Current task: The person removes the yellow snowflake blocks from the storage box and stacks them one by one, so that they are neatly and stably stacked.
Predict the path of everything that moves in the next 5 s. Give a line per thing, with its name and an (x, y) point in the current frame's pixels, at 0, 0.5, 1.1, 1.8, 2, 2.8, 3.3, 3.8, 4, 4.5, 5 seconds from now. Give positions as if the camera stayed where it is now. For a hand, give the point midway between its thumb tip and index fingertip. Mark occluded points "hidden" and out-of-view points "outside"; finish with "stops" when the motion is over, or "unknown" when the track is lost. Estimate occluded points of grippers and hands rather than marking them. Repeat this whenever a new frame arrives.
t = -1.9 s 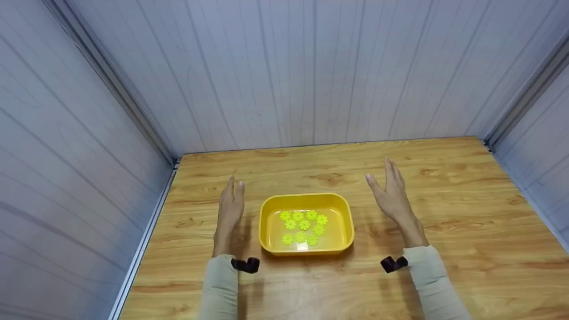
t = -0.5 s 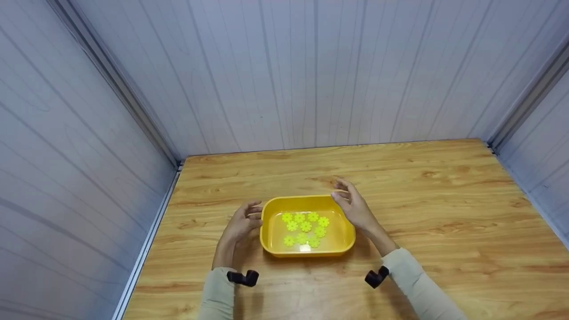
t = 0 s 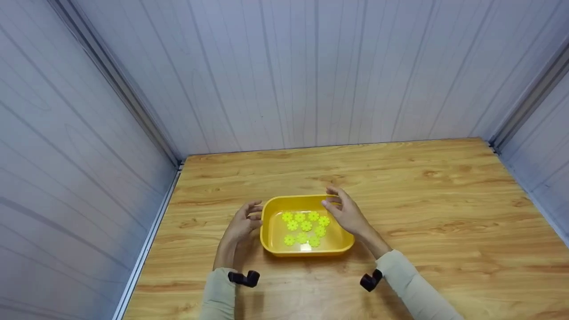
yellow snowflake block: (325, 220) (325, 220) (325, 220) (325, 220) (325, 220) (324, 222) (324, 222) (323, 220) (323, 218) (325, 210) (333, 201)
right hand: (323, 192) (317, 198) (316, 206) (324, 215) (323, 216) (323, 220) (326, 219) (323, 216) (323, 214) (327, 206) (337, 199)

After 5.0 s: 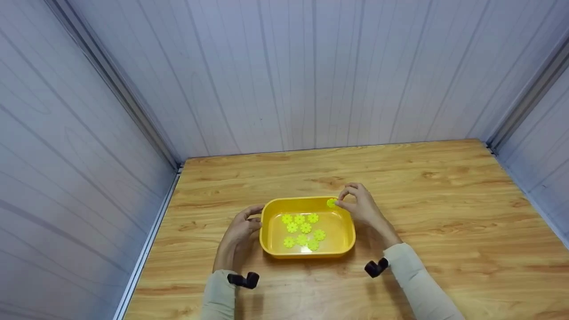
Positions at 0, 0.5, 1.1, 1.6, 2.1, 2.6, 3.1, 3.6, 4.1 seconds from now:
yellow snowflake block: (333, 203) (342, 194) (356, 197) (366, 203) (371, 208) stops
right hand: (336, 201) (347, 192) (359, 194) (368, 200) (375, 207) (379, 207) (377, 200) (364, 191) (346, 189)

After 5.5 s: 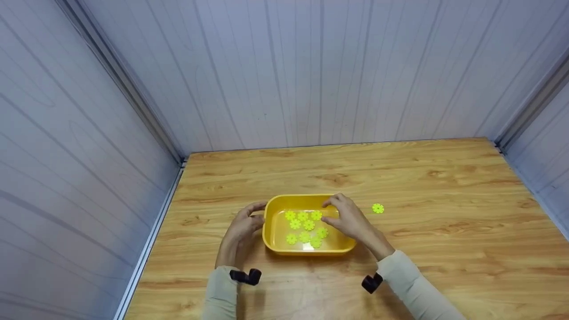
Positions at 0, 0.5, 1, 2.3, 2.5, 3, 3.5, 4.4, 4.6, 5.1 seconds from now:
yellow snowflake block: (322, 232) (322, 232) (320, 233) (319, 229) (318, 227) (319, 221) (323, 213) (333, 205) (336, 204) (342, 203)
right hand: (319, 211) (317, 219) (319, 226) (319, 229) (318, 227) (320, 219) (325, 209) (335, 200) (337, 199) (344, 198)

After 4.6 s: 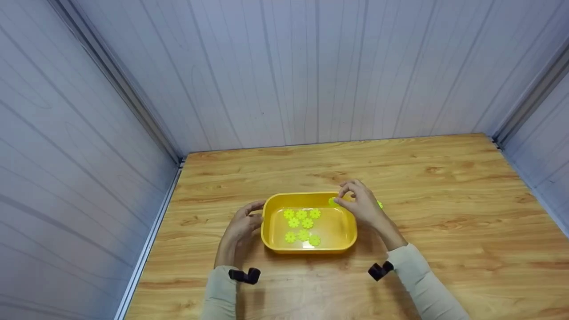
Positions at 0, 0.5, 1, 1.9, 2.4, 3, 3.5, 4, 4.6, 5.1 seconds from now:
yellow snowflake block: (333, 202) (339, 201) (354, 197) (375, 203) (376, 204) (377, 207) stops
right hand: (335, 197) (342, 196) (356, 191) (378, 199) (379, 200) (378, 200) (377, 204) (376, 212) stops

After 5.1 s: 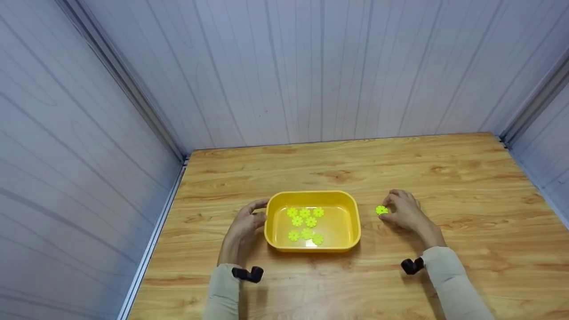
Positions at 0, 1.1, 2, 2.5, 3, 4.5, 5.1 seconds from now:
yellow snowflake block: (317, 239) (317, 239) (317, 239) (317, 239) (316, 238) (314, 231) (322, 216)
right hand: (379, 210) (338, 199) (316, 222) (313, 231) (314, 237) (315, 227) (325, 211)

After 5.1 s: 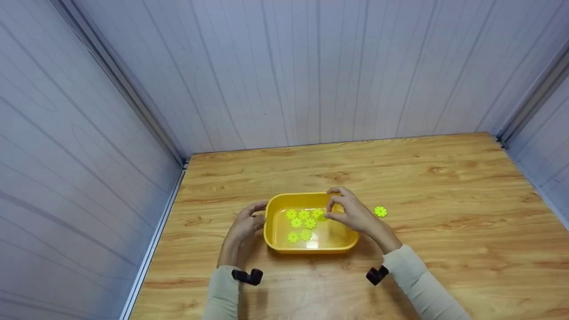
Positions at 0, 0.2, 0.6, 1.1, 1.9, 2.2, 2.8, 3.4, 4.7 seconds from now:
yellow snowflake block: (321, 217) (325, 214) (335, 208) (347, 201) (368, 197) (374, 200) (380, 209) stops
right hand: (324, 213) (329, 210) (338, 204) (351, 198) (371, 195) (378, 199) (384, 206) (385, 206) (376, 211)

